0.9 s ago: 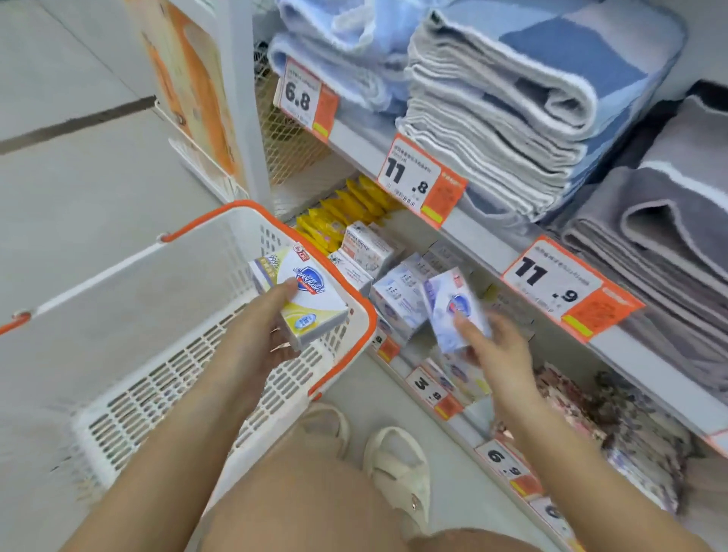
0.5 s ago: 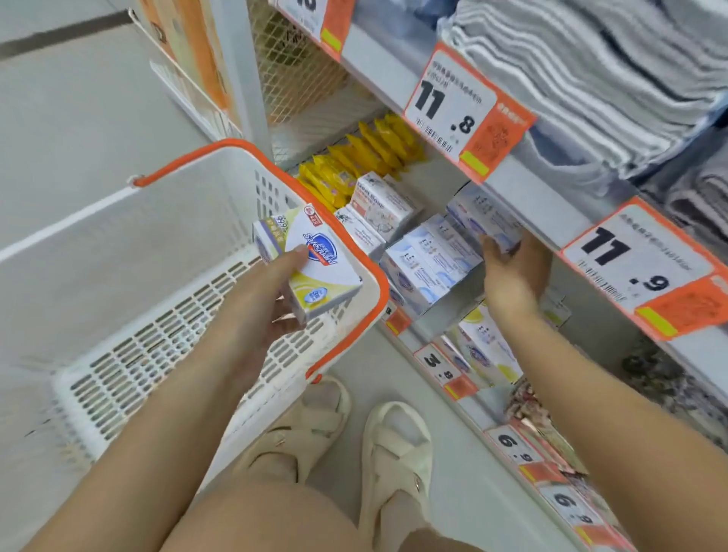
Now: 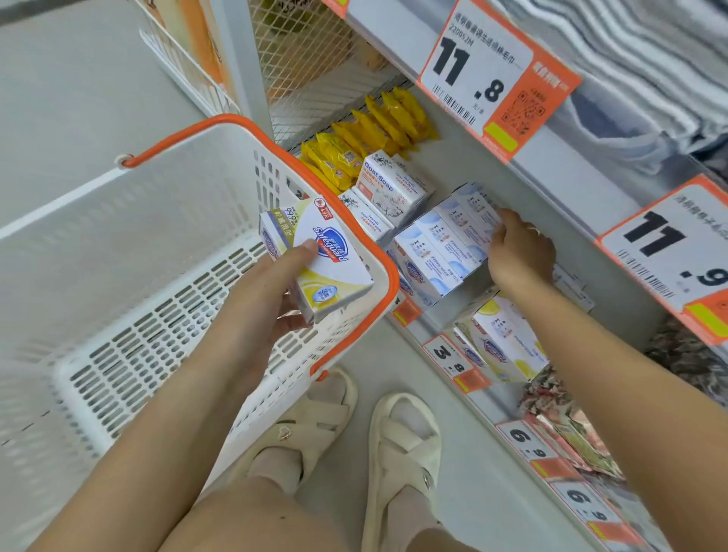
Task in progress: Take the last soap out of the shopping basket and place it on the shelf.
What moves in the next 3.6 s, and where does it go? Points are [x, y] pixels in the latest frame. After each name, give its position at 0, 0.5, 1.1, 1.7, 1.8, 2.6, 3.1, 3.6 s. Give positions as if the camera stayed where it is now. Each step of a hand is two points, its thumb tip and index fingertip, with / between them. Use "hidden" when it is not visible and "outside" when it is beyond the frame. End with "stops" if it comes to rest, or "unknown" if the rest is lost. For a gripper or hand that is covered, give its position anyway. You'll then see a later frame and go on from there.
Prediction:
white and yellow soap box: [318, 258] [409, 299] [617, 286] [573, 262] stops
left hand: [316, 245]/[329, 252] [421, 309]/[409, 301] [521, 347]/[518, 287] [505, 357]/[514, 303] [505, 357]/[513, 304] [502, 361]/[512, 304] [496, 294]/[493, 235] [465, 287]/[434, 218]
right hand: [508, 221]/[505, 206] [406, 331]/[411, 300] [622, 298]/[629, 300] [587, 281]/[590, 268] [587, 279]/[583, 267] [604, 295]/[582, 286] [591, 313]/[562, 307] [533, 337]/[535, 330]

